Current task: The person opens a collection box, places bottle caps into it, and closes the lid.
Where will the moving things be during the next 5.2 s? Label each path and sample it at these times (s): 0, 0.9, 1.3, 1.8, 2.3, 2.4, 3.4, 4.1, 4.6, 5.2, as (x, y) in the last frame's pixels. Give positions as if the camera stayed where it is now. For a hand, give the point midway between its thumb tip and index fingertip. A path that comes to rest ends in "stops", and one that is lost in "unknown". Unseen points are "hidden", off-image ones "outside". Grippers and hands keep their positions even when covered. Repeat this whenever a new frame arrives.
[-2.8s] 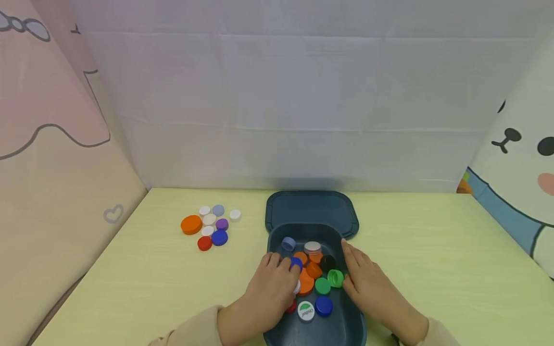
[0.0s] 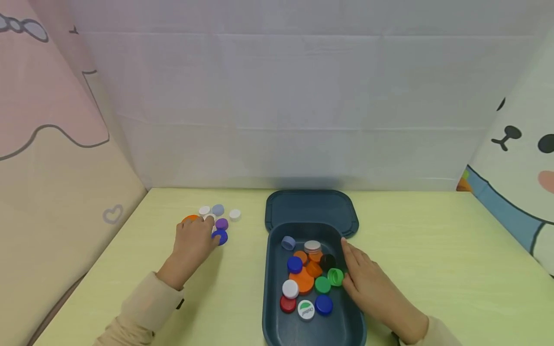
red bottle cap: hidden (207, 240) (207, 239) (221, 236) (248, 234) (254, 236) (297, 269) hidden hidden hidden
left hand: (213, 235) (204, 244) (205, 245) (218, 239) (245, 237) (252, 239) (294, 271) (287, 274) (286, 275) (285, 259)

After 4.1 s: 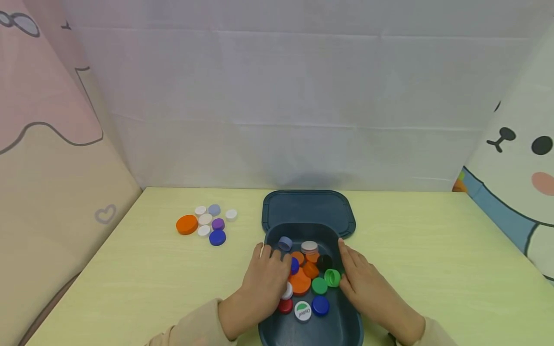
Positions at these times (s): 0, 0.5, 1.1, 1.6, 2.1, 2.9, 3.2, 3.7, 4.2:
left hand: (283, 275) (283, 276) (282, 260) (254, 241) (231, 236) (220, 235) (217, 235) (217, 240) (218, 241)

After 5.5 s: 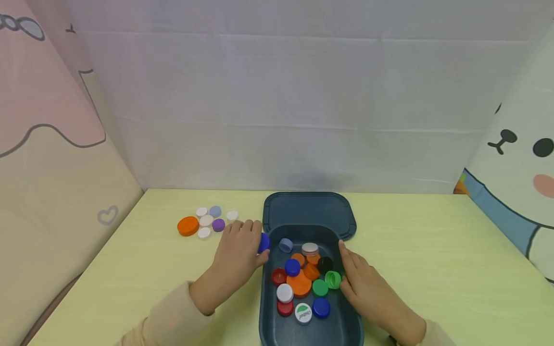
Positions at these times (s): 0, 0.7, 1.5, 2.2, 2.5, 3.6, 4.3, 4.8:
blue bottle cap: (263, 243) (300, 279) (308, 298) (302, 295) stops
left hand: (262, 244) (300, 279) (306, 298) (294, 266) (277, 251) (205, 237) stops

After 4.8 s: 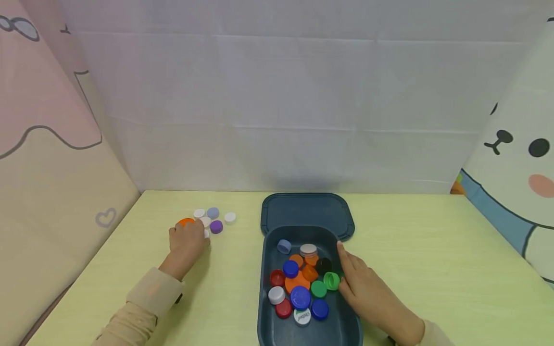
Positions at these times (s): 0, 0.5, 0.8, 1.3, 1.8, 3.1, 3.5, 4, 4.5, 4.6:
white bottle cap: (206, 234) (222, 233) (240, 235) (274, 252) (290, 279) (284, 277) stops
left hand: (200, 238) (217, 237) (236, 237) (270, 254) (287, 279) (272, 252) (242, 236) (209, 229) (187, 230) (185, 230)

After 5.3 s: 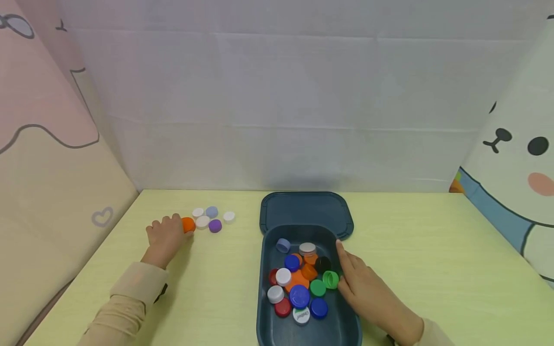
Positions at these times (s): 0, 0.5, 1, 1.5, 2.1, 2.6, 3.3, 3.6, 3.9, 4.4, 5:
large orange bottle cap: (187, 224) (186, 225) (201, 218) (244, 233) (281, 274) (289, 302) (289, 311) (288, 314) (287, 317) (280, 318) (280, 318)
left hand: (183, 232) (183, 232) (200, 224) (241, 239) (280, 278) (286, 306) (285, 310) (284, 309) (285, 313) (287, 291) (257, 242)

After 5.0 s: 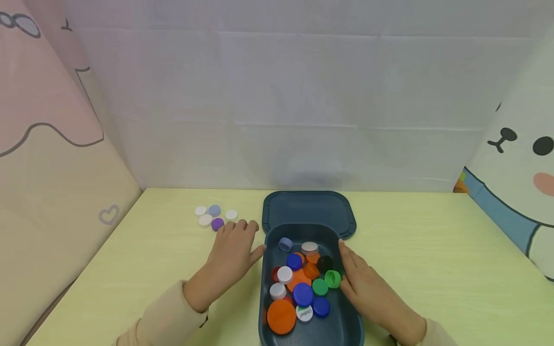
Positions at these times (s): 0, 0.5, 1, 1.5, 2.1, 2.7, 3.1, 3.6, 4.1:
purple bottle cap: (217, 224) (219, 224) (220, 224) (221, 224) (221, 223) (246, 229) (271, 247) (300, 290) (311, 317)
left hand: (259, 241) (236, 228) (219, 224) (216, 226) (218, 226) (244, 233) (269, 251) (298, 291) (307, 317)

